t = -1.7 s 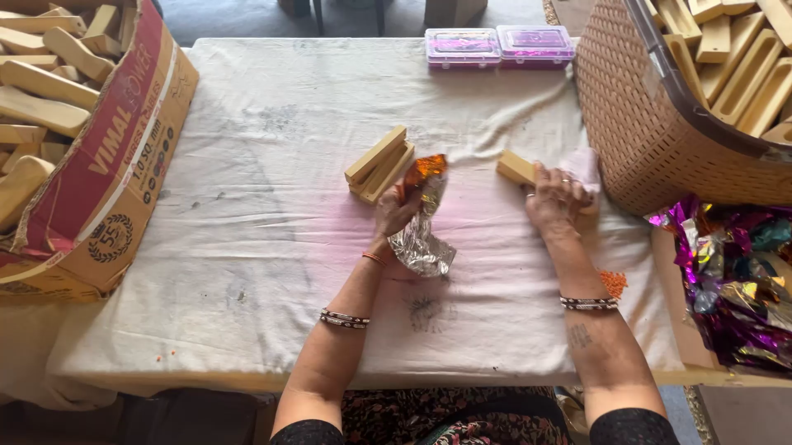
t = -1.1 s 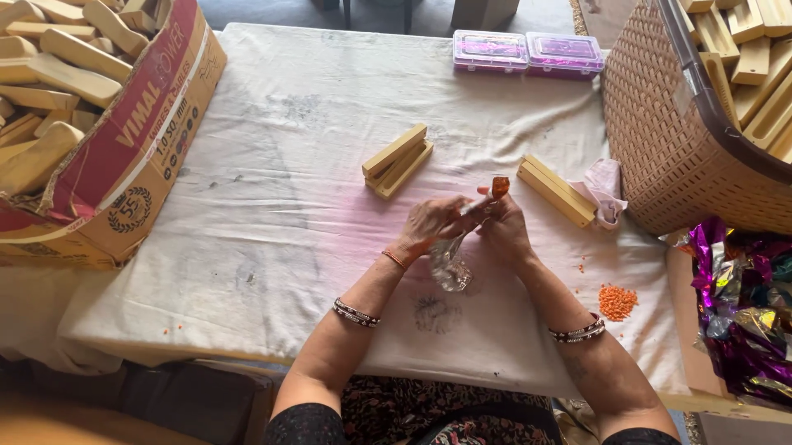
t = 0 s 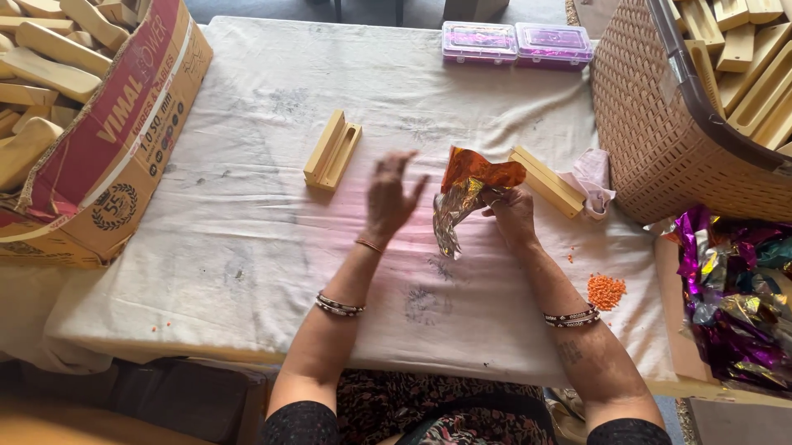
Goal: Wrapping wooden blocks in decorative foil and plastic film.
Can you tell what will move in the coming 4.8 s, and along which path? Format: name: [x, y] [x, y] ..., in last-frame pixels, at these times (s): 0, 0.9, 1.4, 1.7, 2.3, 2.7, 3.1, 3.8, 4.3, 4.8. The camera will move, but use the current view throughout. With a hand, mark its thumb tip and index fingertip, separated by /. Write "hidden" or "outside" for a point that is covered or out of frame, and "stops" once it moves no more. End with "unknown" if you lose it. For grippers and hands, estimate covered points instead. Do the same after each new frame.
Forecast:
orange and silver foil sheet: [468, 192] [443, 184] [393, 190] [444, 175] [471, 180] [474, 155] [495, 180] [469, 180] [475, 177] [461, 204]
left hand: [429, 175]/[412, 151] [414, 172]/[410, 164] [386, 152]/[385, 145] [438, 178]/[435, 172] [433, 186]/[432, 182] [471, 215]/[473, 212] [480, 216]/[476, 205] [436, 179]/[439, 171] [473, 212]/[468, 206] [448, 216]/[446, 194]
right hand: [485, 192]/[481, 189] [437, 228]/[440, 200] [456, 206]/[458, 189] [458, 207]/[458, 187] [507, 186]/[504, 182] [488, 189]/[493, 169] [469, 221]/[474, 187] [438, 240]/[432, 211] [449, 239]/[438, 226] [472, 219]/[474, 202]

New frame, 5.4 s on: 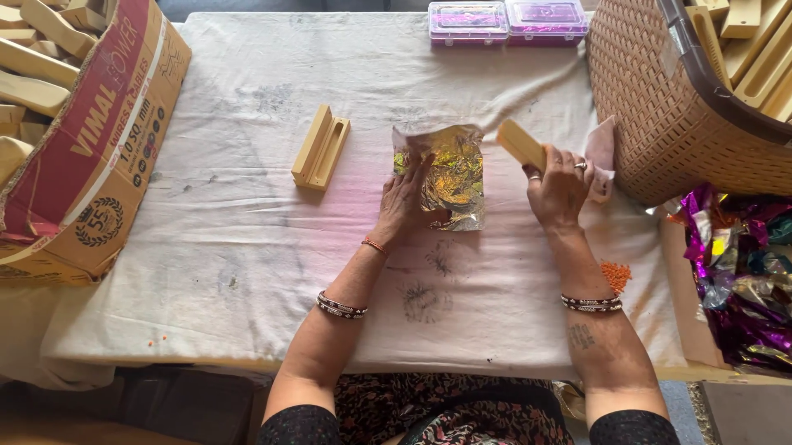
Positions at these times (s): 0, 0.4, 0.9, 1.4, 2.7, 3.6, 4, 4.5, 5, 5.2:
orange and silver foil sheet: [441, 177] [438, 140] [427, 147] [434, 143] [430, 142] [443, 168] [444, 175] [437, 163] [442, 177] [437, 167]
stacked pair of wooden blocks: [530, 151] [446, 181] [433, 203] [436, 203] [446, 190] [439, 195] [440, 195] [441, 196] [436, 196] [431, 191]
left hand: [448, 219]/[428, 151] [417, 184]/[407, 145] [409, 161]/[425, 158] [437, 186]/[436, 172] [438, 196]/[437, 188] [425, 181]/[423, 169] [442, 204]/[434, 192] [431, 204]/[434, 188] [432, 208]/[427, 178] [418, 201]/[421, 173]
right hand: [526, 170]/[546, 146] [457, 197]/[465, 168] [454, 211]/[446, 179] [456, 208]/[450, 183] [454, 201]/[452, 175] [468, 185]/[470, 180] [470, 185]/[477, 185] [493, 173]/[491, 166] [471, 196]/[461, 174] [471, 190]/[461, 169]

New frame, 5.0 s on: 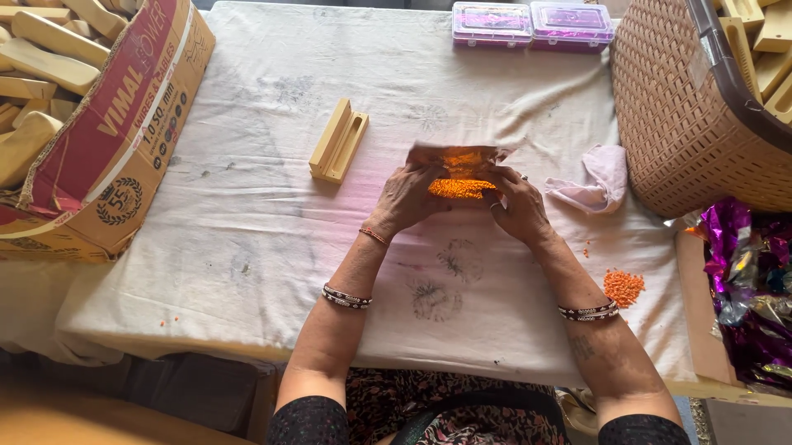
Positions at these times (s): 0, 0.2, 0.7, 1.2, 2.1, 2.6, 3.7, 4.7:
left hand: [448, 206]/[445, 175] [434, 198]/[439, 170] [425, 194]/[428, 169] [430, 187]/[429, 172] [433, 180]/[432, 176] [422, 192]/[433, 174] [430, 179]/[432, 174] [427, 196]/[436, 177]
right hand: [488, 196]/[480, 173] [489, 190]/[481, 168] [488, 192]/[481, 163] [491, 186]/[488, 170] [494, 179]/[493, 181] [495, 196]/[490, 176] [492, 183]/[491, 182] [500, 203]/[484, 178]

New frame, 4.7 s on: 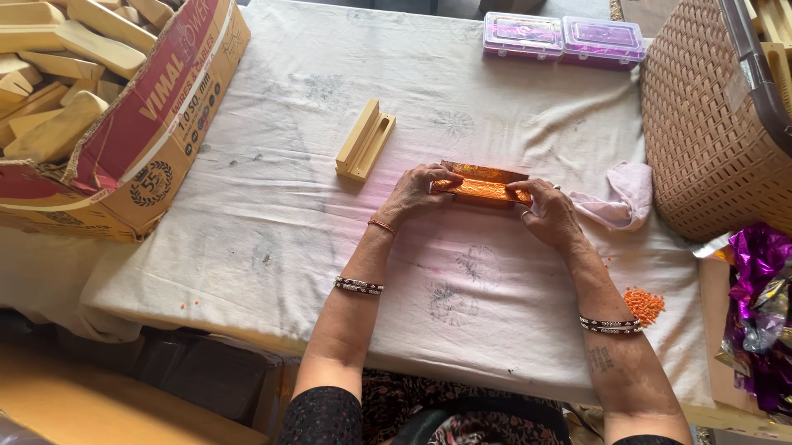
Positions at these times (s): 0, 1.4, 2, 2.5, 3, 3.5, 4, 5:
right hand: [524, 210]/[511, 184] [512, 201]/[512, 191] [517, 195]/[511, 182] [515, 191]/[512, 185] [512, 204]/[509, 185] [512, 193]/[507, 185] [519, 187]/[515, 179] [504, 209]/[512, 178]

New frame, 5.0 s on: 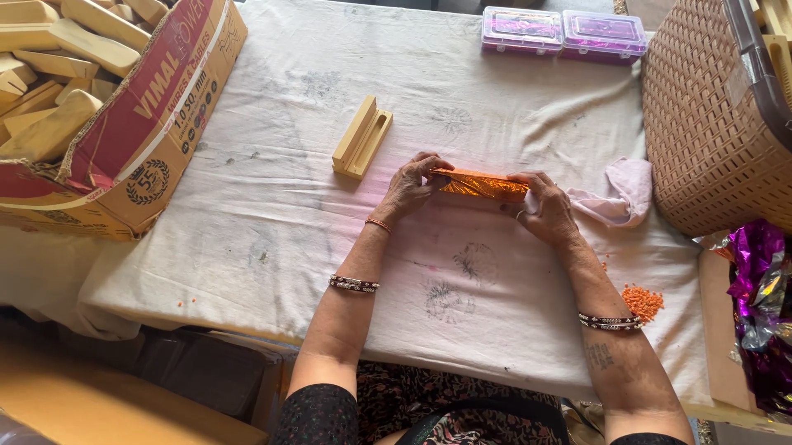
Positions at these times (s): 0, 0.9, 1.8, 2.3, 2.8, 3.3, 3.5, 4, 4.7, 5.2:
orange and silver foil sheet: [480, 184] [477, 183] [480, 181] [565, 112] [627, 106] [620, 105] [630, 103] [628, 109] [631, 118] [631, 118]
stacked pair of wooden blocks: [480, 185] [477, 184] [480, 181] [565, 112] [627, 107] [620, 105] [630, 103] [628, 109] [631, 120] [631, 120]
left hand: [450, 181]/[452, 168] [451, 192]/[451, 169] [449, 186]/[450, 167] [460, 198]/[465, 169] [461, 196]/[466, 172] [458, 197]/[463, 176] [459, 197]/[463, 177] [457, 195]/[462, 177] [458, 196]/[463, 178] [454, 185]/[455, 168]
right hand: [503, 207]/[511, 176] [515, 196]/[516, 172] [515, 196]/[513, 177] [587, 143]/[598, 128] [628, 129]/[640, 124] [624, 130]/[632, 132] [626, 128]/[636, 127] [617, 135]/[630, 137] [588, 149]/[599, 159] [603, 197]/[607, 192]

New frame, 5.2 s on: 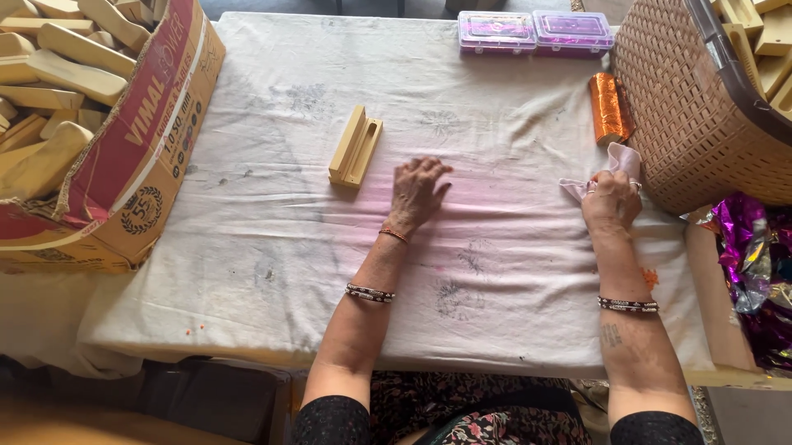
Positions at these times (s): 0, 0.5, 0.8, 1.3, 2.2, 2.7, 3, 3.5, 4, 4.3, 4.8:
grooved wooden block: [346, 140] [351, 137] [359, 136] [460, 168] [329, 158] stops
grooved wooden block: [364, 152] [364, 152] [364, 152] [364, 152] [371, 147] [472, 183] [498, 208] [493, 202] [489, 189] [498, 204] [498, 204]
grooved wooden block: [349, 151] [349, 151] [349, 151] [349, 151] [357, 146] [467, 170] [500, 193] [496, 188] [509, 177] [501, 192] [502, 195]
left hand: [451, 186]/[450, 170] [354, 164]/[332, 145] [357, 151]/[346, 145] [445, 171]/[439, 169] [383, 171]/[365, 158] [455, 190]/[452, 191] [482, 224]/[487, 207] [472, 214]/[465, 204] [466, 195]/[466, 165] [465, 207]/[472, 159] [475, 200]/[474, 175]
right hand: [591, 186]/[595, 181] [568, 178]/[579, 170] [565, 175]/[575, 169] [526, 193]/[536, 167] [525, 194]/[532, 175] [524, 192]/[530, 170] [510, 207]/[510, 183] [513, 211]/[517, 199] [531, 182]/[534, 171] [530, 184]/[524, 181] [518, 192]/[516, 189]

